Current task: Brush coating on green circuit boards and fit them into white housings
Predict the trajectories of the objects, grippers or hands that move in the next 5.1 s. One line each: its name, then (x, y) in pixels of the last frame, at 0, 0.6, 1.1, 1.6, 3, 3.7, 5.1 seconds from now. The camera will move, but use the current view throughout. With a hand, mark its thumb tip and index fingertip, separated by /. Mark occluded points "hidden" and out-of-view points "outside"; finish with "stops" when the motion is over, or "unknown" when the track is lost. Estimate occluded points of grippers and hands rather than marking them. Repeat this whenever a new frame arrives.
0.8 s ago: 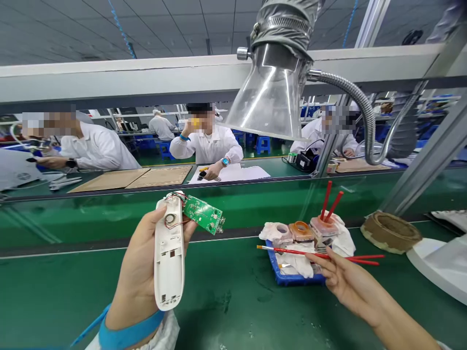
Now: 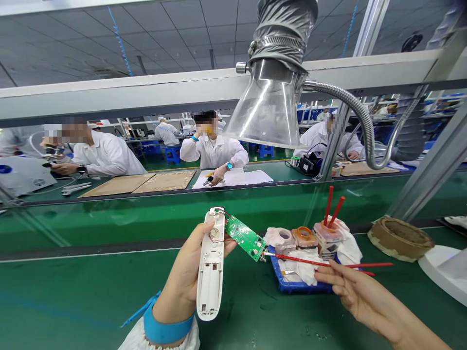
white plastic housing: (212, 263) (249, 279) (247, 273) (250, 275) (246, 260) (243, 231) (251, 246)
green circuit board with display: (246, 238) (281, 260) (273, 250) (279, 251) (280, 256) (268, 255) (266, 257)
left hand: (217, 222)/(220, 226) (267, 254)/(267, 247) (260, 251)/(258, 243) (256, 237)/(264, 240) (256, 237)/(258, 238) (243, 247)/(252, 219) (251, 254)/(266, 258)
right hand: (324, 268)/(322, 268) (294, 251)/(266, 242) (273, 221)/(263, 235) (284, 236)/(268, 246) (284, 253)/(274, 255) (267, 281)/(258, 255) (258, 271)/(257, 248)

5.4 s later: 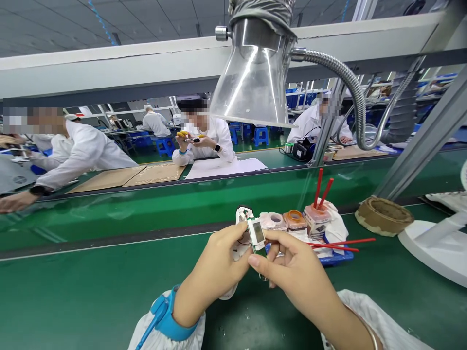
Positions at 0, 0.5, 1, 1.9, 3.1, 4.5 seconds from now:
white plastic housing: (240, 248) (238, 250) (236, 250) (239, 257) hidden (248, 254)
green circuit board with display: (257, 240) (251, 236) (249, 241) (249, 251) (258, 245) (253, 251)
left hand: (250, 249)/(262, 240) (248, 235)/(255, 229) (242, 233)/(255, 238) (244, 239)/(259, 244) unknown
right hand: (249, 254)/(250, 236) (239, 256)/(242, 227) (242, 257)/(242, 233) (256, 254)/(258, 220) (271, 247)/(265, 232) (266, 250)/(253, 229)

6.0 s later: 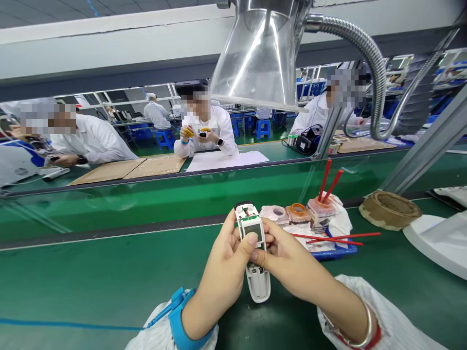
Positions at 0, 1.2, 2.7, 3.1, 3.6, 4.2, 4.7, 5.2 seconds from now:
white plastic housing: (252, 253) (255, 249) (249, 254) (254, 259) (252, 247) (253, 249) (259, 264) (270, 270)
green circuit board with display: (252, 243) (254, 241) (247, 246) (249, 251) (249, 240) (251, 241) (254, 248) (264, 240)
left hand: (255, 230)/(249, 206) (261, 230)/(246, 207) (256, 231)/(248, 217) (253, 240)/(244, 207) (251, 223)/(242, 202) (251, 221)/(242, 200) (250, 226)/(228, 190) (267, 245)/(228, 197)
right hand: (243, 251)/(240, 226) (250, 261)/(245, 227) (239, 253)/(235, 233) (243, 260)/(241, 264) (242, 241)/(244, 250) (239, 254)/(239, 244) (256, 278)/(240, 249) (269, 276)/(249, 249)

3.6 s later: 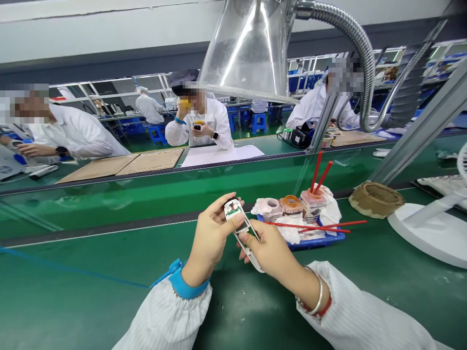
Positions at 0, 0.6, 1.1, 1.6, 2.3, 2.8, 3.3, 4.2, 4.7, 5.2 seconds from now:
white plastic housing: (244, 235) (246, 236) (249, 249) (259, 253) (264, 243) (277, 225) (299, 214) (234, 178) (240, 174) (240, 174)
green circuit board with display: (242, 228) (243, 230) (245, 234) (254, 226) (260, 233) (271, 206) (301, 213) (234, 175) (241, 172) (241, 172)
left hand: (245, 214)/(236, 195) (245, 212)/(236, 193) (243, 216)/(222, 183) (259, 233)/(222, 189) (232, 211)/(241, 194) (261, 230)/(268, 218) (284, 259)/(280, 242) (230, 186)/(230, 188) (231, 186)/(228, 187) (268, 216)/(271, 214)
right hand: (237, 232)/(239, 240) (234, 244)/(234, 235) (250, 264)/(235, 239) (261, 261)/(243, 238) (250, 230)/(239, 226) (268, 203)/(253, 212) (295, 223)/(269, 217) (313, 267)/(292, 263) (313, 246)/(296, 248) (308, 227)/(301, 227)

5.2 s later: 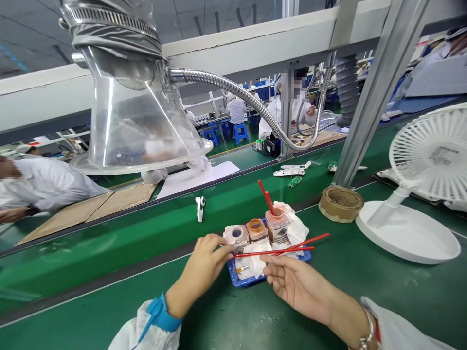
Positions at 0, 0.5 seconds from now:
left hand: (230, 252)/(235, 248) (245, 257)/(245, 257)

